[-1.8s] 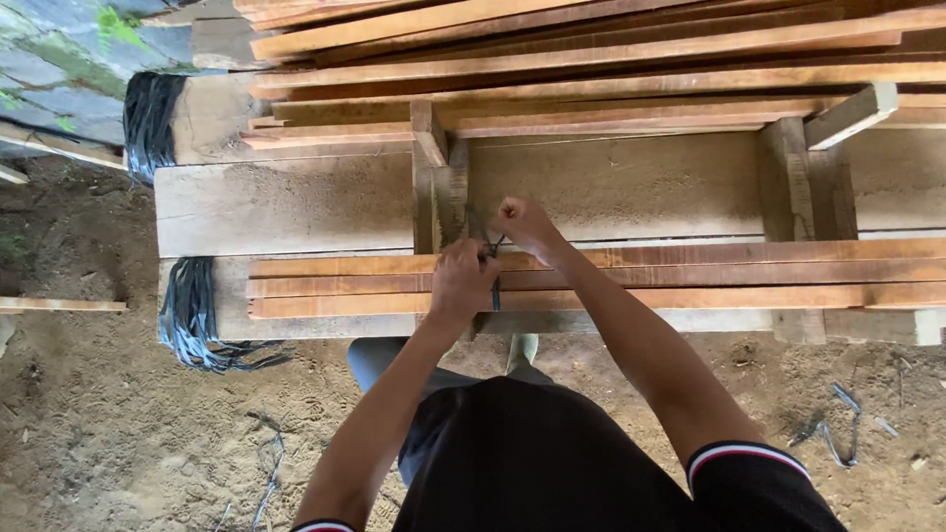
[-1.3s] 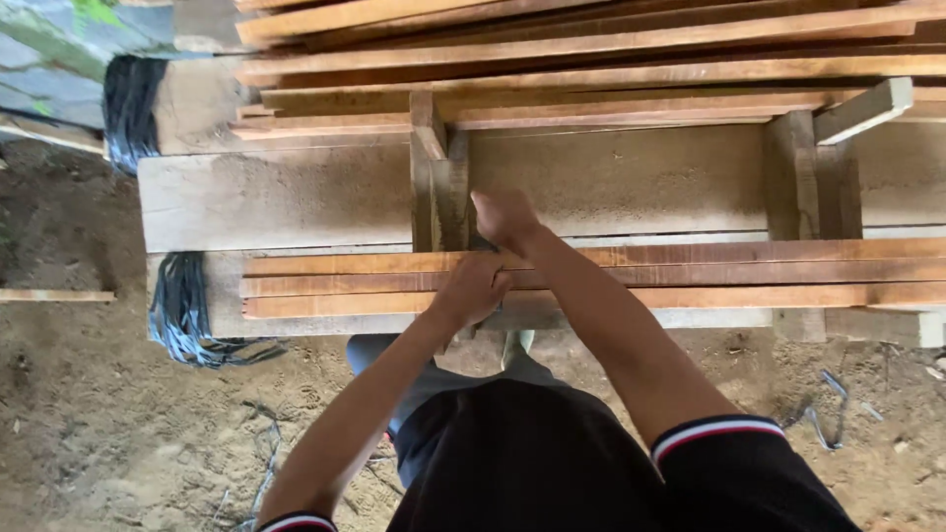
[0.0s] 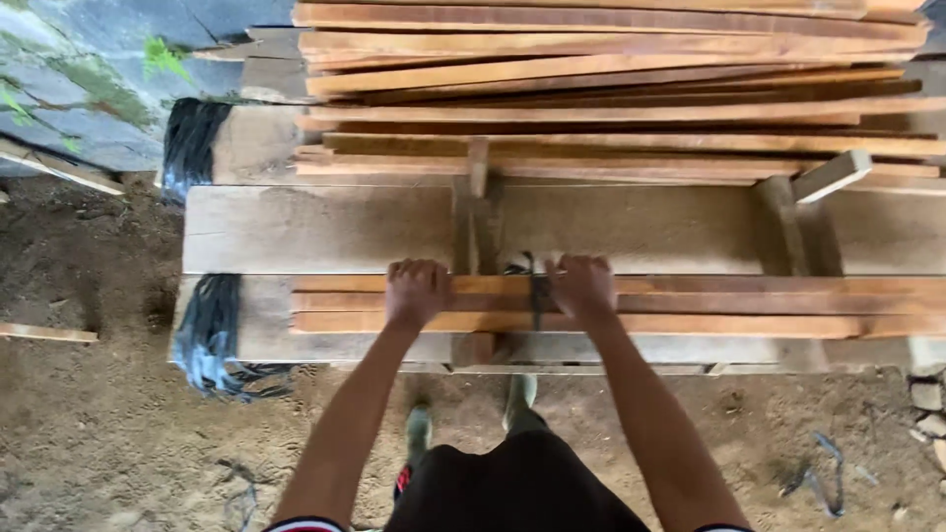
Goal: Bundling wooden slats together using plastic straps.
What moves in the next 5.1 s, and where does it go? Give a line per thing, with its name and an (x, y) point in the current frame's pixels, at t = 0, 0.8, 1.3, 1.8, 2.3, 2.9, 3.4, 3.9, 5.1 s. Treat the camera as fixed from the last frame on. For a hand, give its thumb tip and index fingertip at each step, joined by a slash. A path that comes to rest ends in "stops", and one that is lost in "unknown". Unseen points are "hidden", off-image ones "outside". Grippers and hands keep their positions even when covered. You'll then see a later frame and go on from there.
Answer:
bundle of wooden slats: (658, 304) (659, 310) (659, 303) (671, 296) (683, 295) (695, 286) (695, 286) (695, 286) (680, 307)
black plastic strap: hidden hidden hidden hidden (301, 309) (328, 356) (569, 385) (643, 366) (756, 234)
left hand: (445, 276)/(436, 281) (353, 313)/(362, 281) (348, 315)/(356, 283) (288, 322)/(265, 319) (298, 327)/(298, 323) (321, 327)/(335, 340) (539, 363)/(532, 373) (590, 350)/(588, 361) (757, 279)/(730, 262)
right hand: (548, 272)/(566, 279) (505, 265)/(501, 250) (440, 273)/(448, 268) (443, 273)/(449, 265) (446, 273)/(450, 264) (435, 296)/(441, 275) (600, 407)/(597, 420) (778, 404)/(769, 402) (874, 263)/(874, 268)

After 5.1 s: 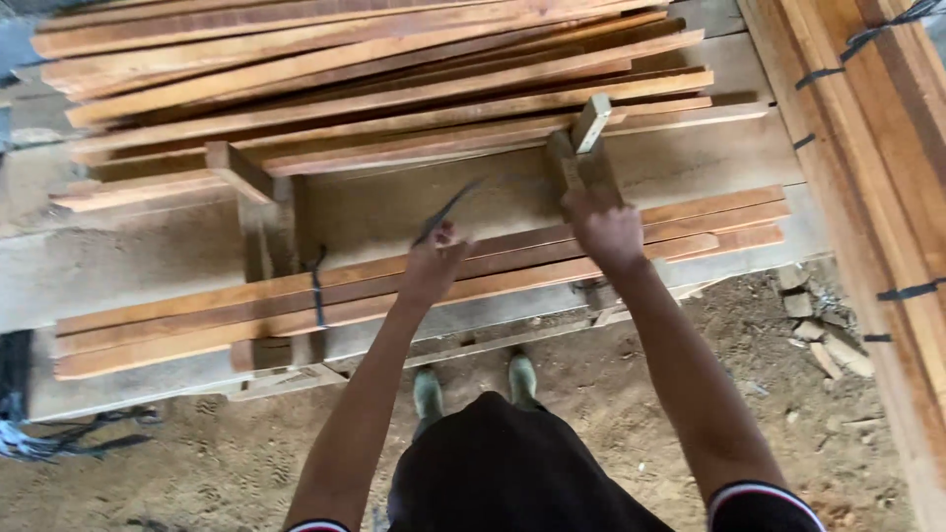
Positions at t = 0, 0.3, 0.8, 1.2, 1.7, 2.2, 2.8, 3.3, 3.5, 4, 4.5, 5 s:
bundle of wooden slats: (436, 279) (432, 272) (437, 273) (440, 273) (456, 268) stops
black plastic strap: (461, 197) (464, 115) (511, 166) (500, 183) (505, 207) (512, 217) (553, 240) (597, 281) (599, 271) (600, 246) (575, 242) (558, 239)
left hand: (474, 241)/(453, 228) (522, 286)/(502, 221) (513, 293)/(497, 229) (514, 296)/(498, 231) (513, 315)/(526, 291) (523, 301)/(518, 289) (554, 299)/(564, 283) (576, 303)/(597, 286) (580, 307)/(597, 292) (576, 280)/(585, 272) (561, 202)/(559, 205) (548, 198)/(542, 193)
right hand: (570, 204)/(570, 209) (549, 199)/(553, 199) (552, 205)/(554, 208) (546, 206)/(543, 202) (546, 202)/(549, 215) (544, 207)/(547, 215) (545, 198)/(546, 207) (584, 230)/(578, 241) (608, 260)/(598, 266) (620, 212)/(607, 209) (591, 204)/(589, 205) (581, 207)/(582, 198)

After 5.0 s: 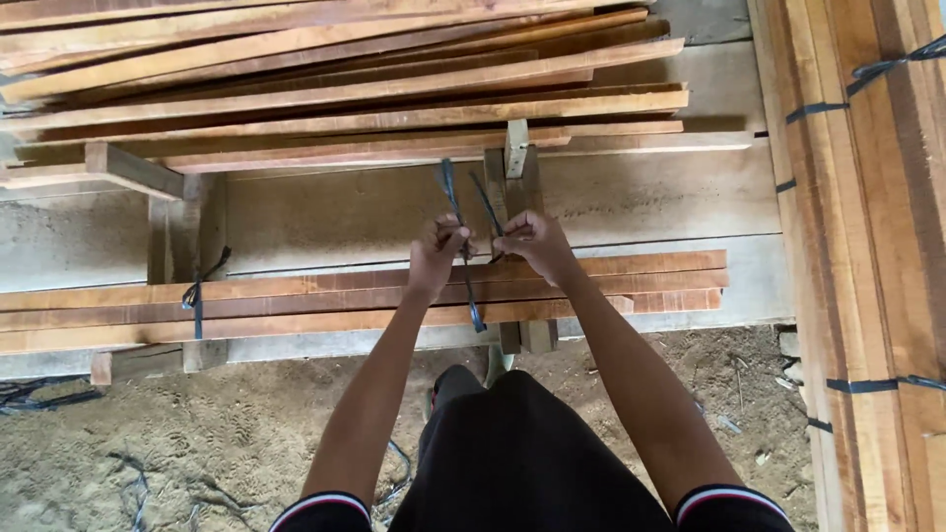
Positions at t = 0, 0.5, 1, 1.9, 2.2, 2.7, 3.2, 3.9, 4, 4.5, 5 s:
black plastic strap: (469, 273) (474, 267) (473, 266) (480, 267) (481, 270) (488, 272) (482, 270) (478, 266) stops
left hand: (463, 229)/(460, 222) (467, 229)/(464, 228) (474, 232)/(472, 232) (478, 244)/(476, 235) (480, 239)/(471, 232) (481, 241)/(486, 244) (480, 228)/(482, 227) (483, 238)/(480, 232) (481, 236)/(476, 230) (474, 238)/(474, 242) (458, 253)/(456, 263)
right hand: (496, 243)/(504, 232) (503, 215)/(503, 218) (484, 227)/(491, 226) (493, 218)/(495, 231) (491, 246)/(492, 244) (494, 237)/(487, 226) (491, 260)/(492, 254) (479, 233)/(485, 235) (481, 238)/(484, 232) (480, 239)/(484, 238) (485, 211)/(500, 223)

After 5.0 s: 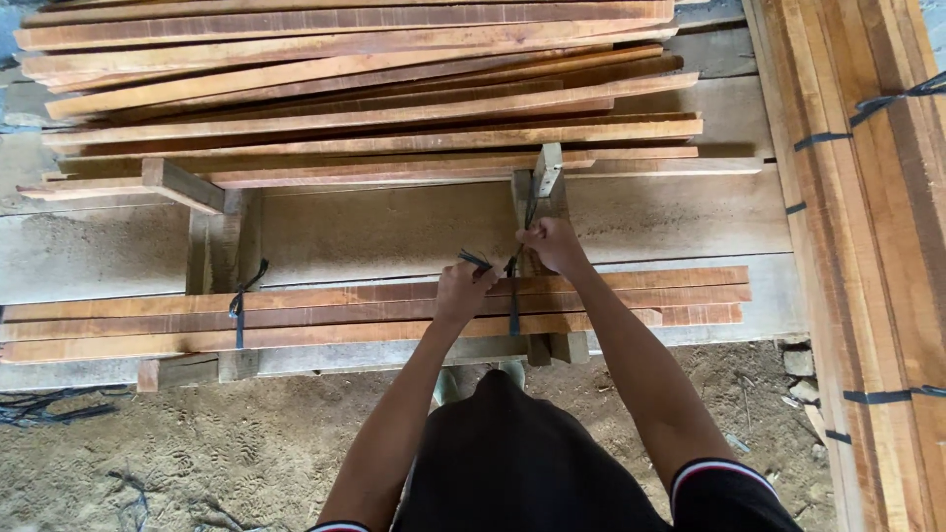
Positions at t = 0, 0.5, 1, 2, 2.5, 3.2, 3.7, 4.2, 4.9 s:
black plastic strap: (513, 278) (516, 281) (516, 278) (510, 277) (506, 292) (503, 291) (504, 287) (498, 293) (492, 282)
left hand: (497, 269)/(493, 279) (507, 261)/(500, 274) (501, 258)/(502, 269) (500, 271)/(510, 291) (507, 297)/(502, 309) (492, 258)/(500, 285) (502, 278)/(504, 302) (478, 255)/(483, 269) (492, 280)/(494, 301)
right hand: (521, 229)/(534, 241) (512, 226)/(517, 232) (511, 233)/(526, 249) (502, 204)/(506, 214) (463, 238)/(478, 245) (514, 204)/(523, 221) (467, 230)/(475, 241) (482, 214)/(492, 232) (465, 232)/(477, 246)

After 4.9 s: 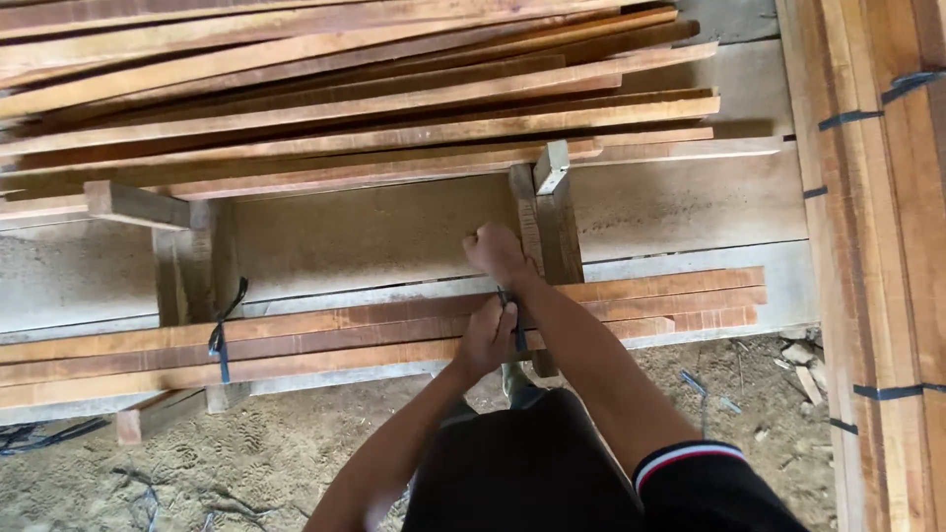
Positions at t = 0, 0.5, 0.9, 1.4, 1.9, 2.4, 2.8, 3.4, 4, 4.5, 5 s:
black plastic strap: (507, 299) (516, 308) (520, 304) (500, 309) (510, 301) (530, 300) (526, 302) (529, 302) (533, 292) (536, 306) (534, 293)
left hand: (511, 303)/(513, 324) (495, 279)/(490, 297) (508, 300)/(513, 326) (489, 305)/(493, 328) (492, 287)/(496, 314) (509, 243)/(509, 258) (501, 236)/(507, 260) (519, 271)/(516, 293) (525, 281)/(520, 273) (543, 291)/(526, 271) (533, 287)/(527, 278)
right hand: (474, 240)/(487, 254) (499, 221)/(507, 242) (513, 217)/(521, 240) (467, 252)/(480, 263) (499, 214)/(505, 234) (541, 289)/(549, 295) (549, 314)/(521, 286) (545, 314)/(522, 282) (557, 292)/(544, 300) (552, 275)/(550, 219) (534, 267)/(524, 232)

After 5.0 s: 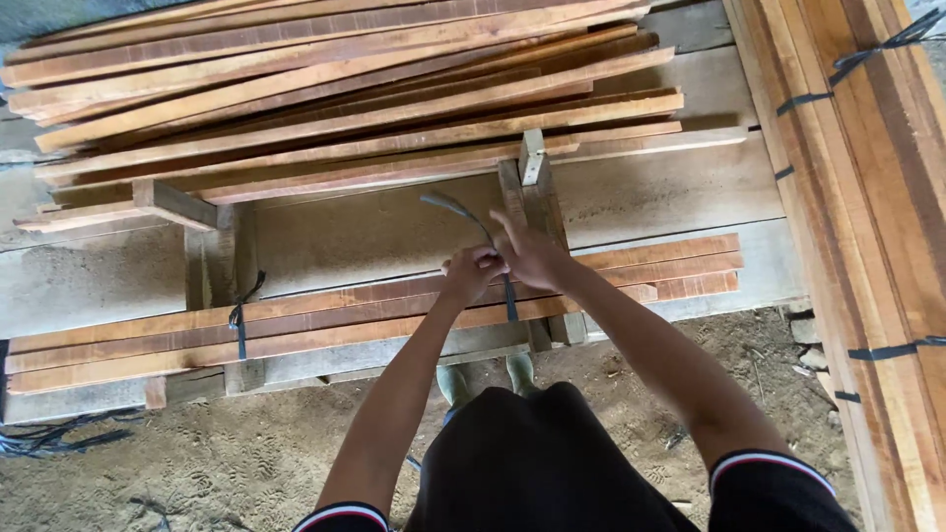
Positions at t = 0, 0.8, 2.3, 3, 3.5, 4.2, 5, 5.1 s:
left hand: (504, 266)/(500, 259) (501, 270)/(484, 257) (498, 267)/(484, 266) (509, 273)/(499, 271) (498, 267)/(489, 275) (496, 267)/(493, 282) (500, 282)/(494, 297) (500, 283)/(494, 296)
right hand: (499, 241)/(489, 211) (508, 271)/(495, 256) (501, 263)/(503, 266) (500, 261)/(500, 267) (503, 261)/(505, 259) (498, 234)/(507, 235) (489, 240)/(479, 225) (488, 240)/(482, 229)

